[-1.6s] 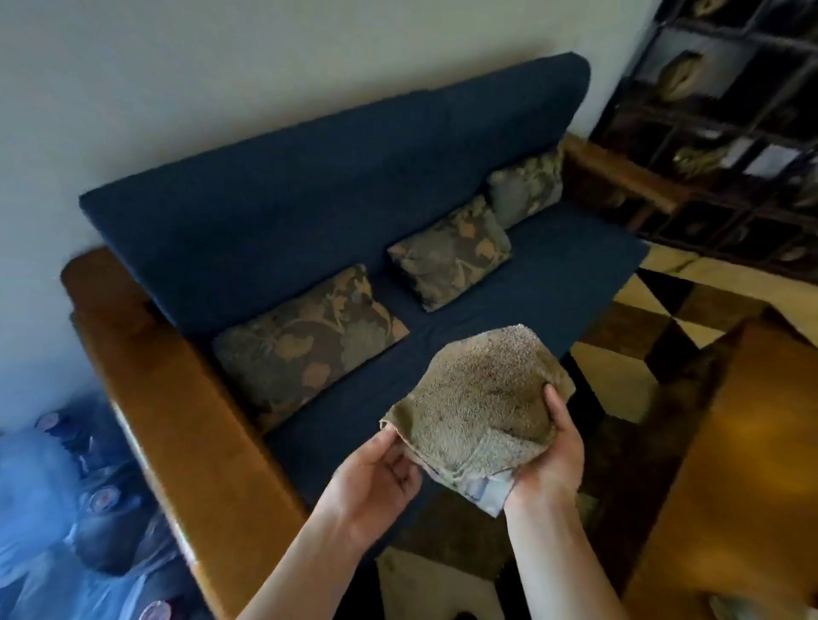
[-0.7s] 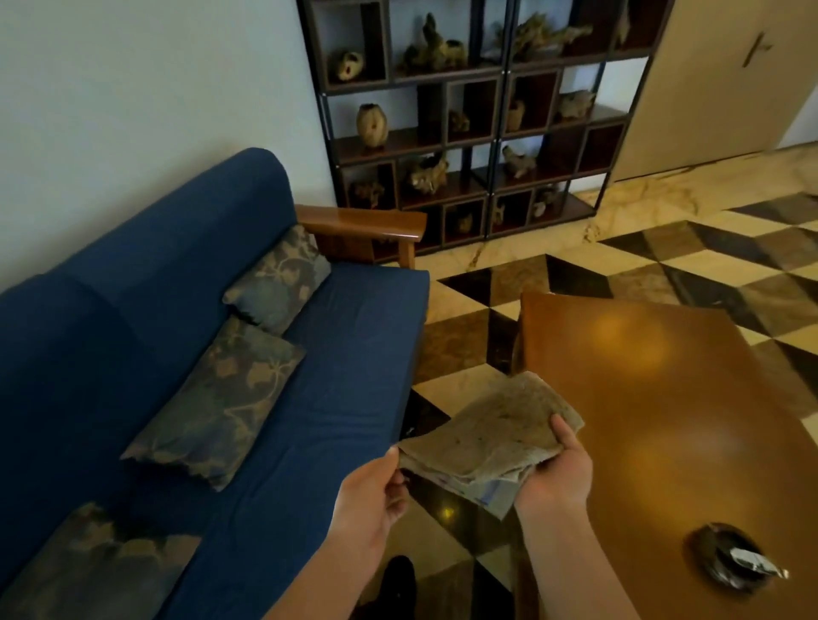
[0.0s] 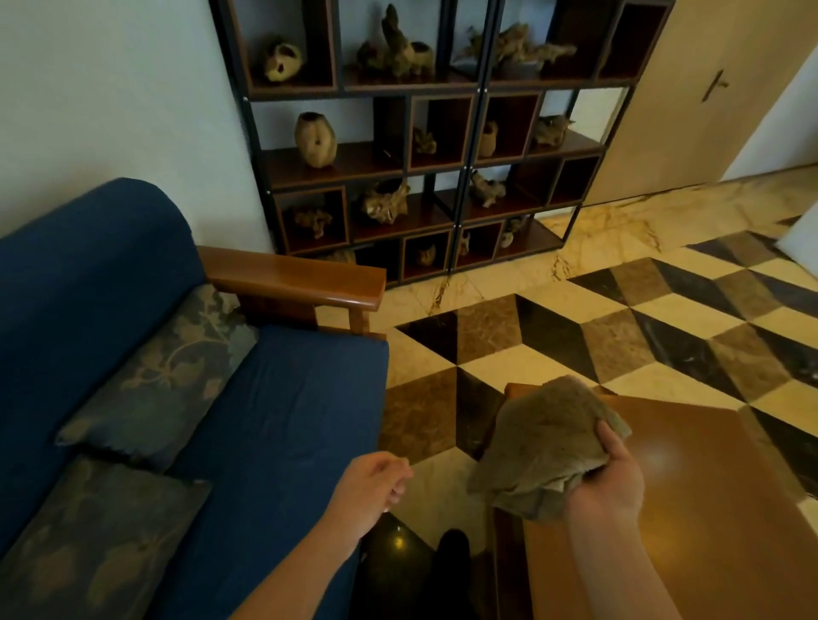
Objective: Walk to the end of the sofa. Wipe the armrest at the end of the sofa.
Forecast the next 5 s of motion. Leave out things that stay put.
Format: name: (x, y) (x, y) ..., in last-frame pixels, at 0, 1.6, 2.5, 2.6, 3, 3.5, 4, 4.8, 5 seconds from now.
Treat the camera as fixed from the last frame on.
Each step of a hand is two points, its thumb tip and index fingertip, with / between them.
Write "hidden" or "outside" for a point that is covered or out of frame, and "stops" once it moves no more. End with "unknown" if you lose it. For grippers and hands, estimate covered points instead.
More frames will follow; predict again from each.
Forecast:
beige folded towel: (547, 445) hidden hidden (285, 255) (238, 245) (216, 245) (270, 259) (360, 271) (355, 269)
left hand: (407, 465)/(413, 485) (310, 280)/(302, 276) (274, 285)/(235, 269) (271, 286)/(235, 269) (277, 284)/(234, 267) (273, 283)/(228, 277) (326, 294)/(309, 297) (384, 297)/(377, 287) (377, 290)/(373, 285)

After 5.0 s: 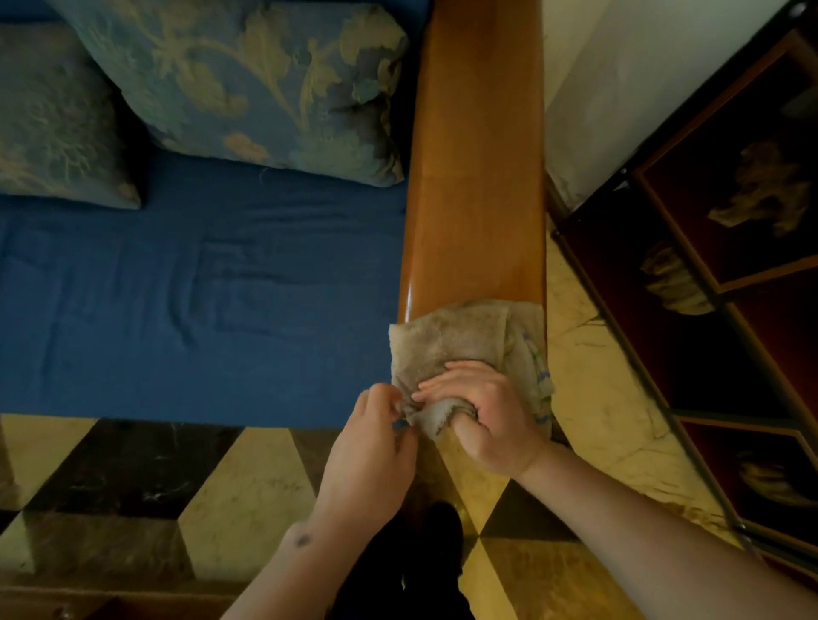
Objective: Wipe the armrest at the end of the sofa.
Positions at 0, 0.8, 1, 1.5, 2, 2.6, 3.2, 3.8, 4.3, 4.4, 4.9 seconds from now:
beige folded towel: (470, 352) (500, 90) outside outside (502, 113) (484, 378) (486, 322) (505, 100) outside outside (503, 27)
left hand: (409, 427)/(408, 413) (460, 229)/(450, 136) (461, 226)/(457, 109) (457, 219)/(453, 103) (440, 227)/(430, 179) (443, 476)/(440, 450) (424, 388)/(435, 380) (469, 191)/(462, 147) (491, 167)/(448, 101) (490, 161)/(447, 93) (469, 185)/(461, 162)
right hand: (448, 410)/(416, 398) (490, 110)/(476, 120) (498, 13)/(501, 27) outside/(488, 3) (477, 138)/(480, 148) (451, 414)/(430, 405) (458, 347)/(438, 347) (490, 123)/(483, 133) (496, 7)/(499, 22) outside/(497, 11) (483, 52)/(486, 62)

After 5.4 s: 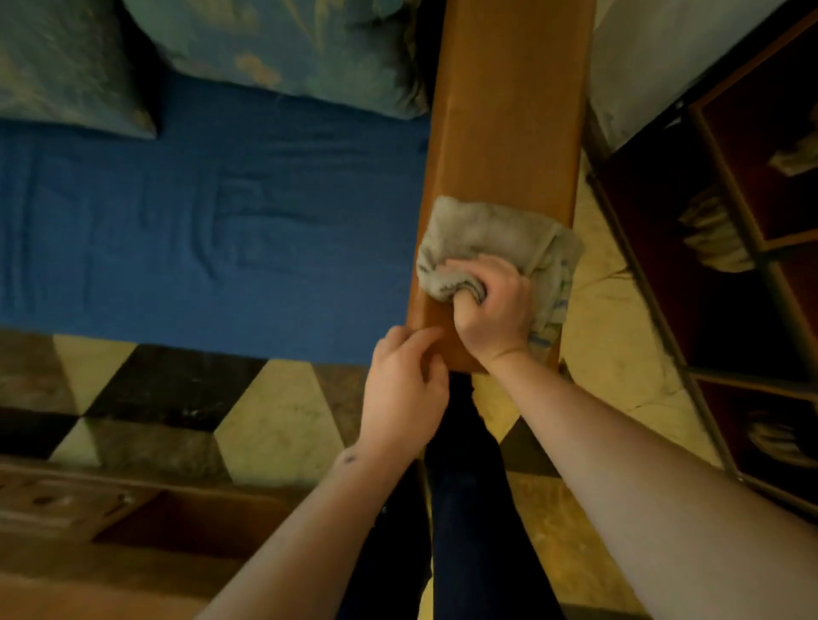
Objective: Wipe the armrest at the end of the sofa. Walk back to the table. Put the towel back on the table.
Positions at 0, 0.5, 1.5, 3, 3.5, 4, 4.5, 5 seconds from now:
beige folded towel: (501, 256) (369, 397) hidden hidden outside outside outside outside
left hand: (434, 356)/(443, 328) (362, 498)/(376, 507) unknown
right hand: (461, 287)/(444, 265) (391, 385)/(377, 369) unknown

